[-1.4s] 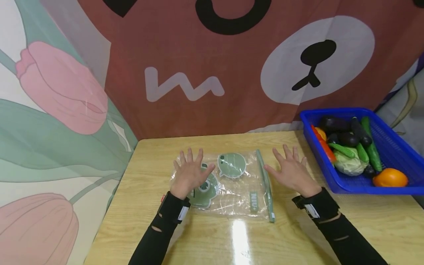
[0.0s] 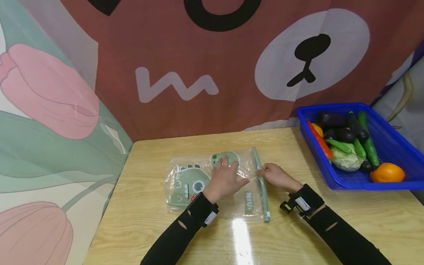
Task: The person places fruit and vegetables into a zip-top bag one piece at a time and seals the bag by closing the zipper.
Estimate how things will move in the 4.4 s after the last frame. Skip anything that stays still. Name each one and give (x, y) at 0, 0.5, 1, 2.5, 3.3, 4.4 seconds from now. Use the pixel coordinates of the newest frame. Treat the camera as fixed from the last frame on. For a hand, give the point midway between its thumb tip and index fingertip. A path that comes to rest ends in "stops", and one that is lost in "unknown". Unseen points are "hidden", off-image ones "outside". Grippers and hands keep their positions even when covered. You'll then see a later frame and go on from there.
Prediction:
clear zip-top bag with green print: (217, 185) (216, 183) (215, 184) (228, 163) (236, 157) (237, 154)
left hand: (245, 172) (255, 171) (255, 169) (226, 137) (225, 149) (220, 137)
right hand: (263, 174) (257, 170) (250, 169) (256, 158) (258, 149) (258, 145)

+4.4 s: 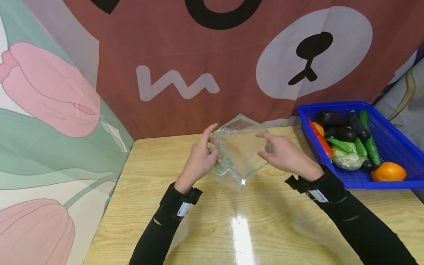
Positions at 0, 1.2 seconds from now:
left hand: (220, 136) (227, 130)
right hand: (259, 144) (307, 117)

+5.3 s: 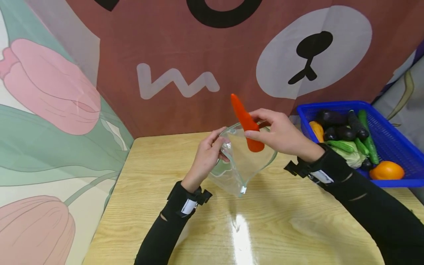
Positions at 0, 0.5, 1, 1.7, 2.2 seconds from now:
orange carrot: (248, 124) (246, 151) (239, 160) (239, 163) hidden
right hand: (246, 127) (248, 153) (245, 148) (269, 129) unknown

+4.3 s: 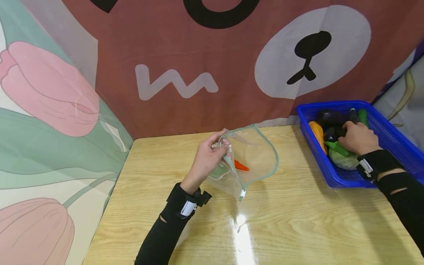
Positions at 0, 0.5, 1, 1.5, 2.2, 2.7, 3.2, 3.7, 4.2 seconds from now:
long purple eggplant: (354, 119) (347, 128) (335, 124) (321, 121) (293, 142) (251, 158) (241, 160) (242, 167) hidden
right hand: (347, 133) (350, 127) (344, 124) (339, 119) (310, 139) (258, 161) (244, 164) (245, 167) unknown

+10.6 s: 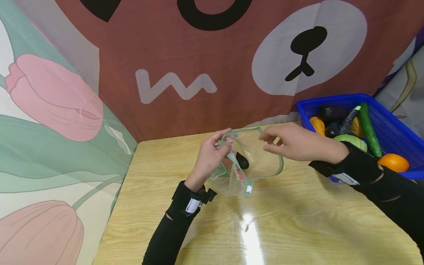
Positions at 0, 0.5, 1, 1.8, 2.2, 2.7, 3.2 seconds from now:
pale green cabbage: (350, 145) (350, 145) (350, 145) (343, 149) (342, 149) (340, 145) (331, 131)
right hand: (264, 146) (312, 124) (334, 138) (343, 150) (344, 151) (342, 143) (342, 130)

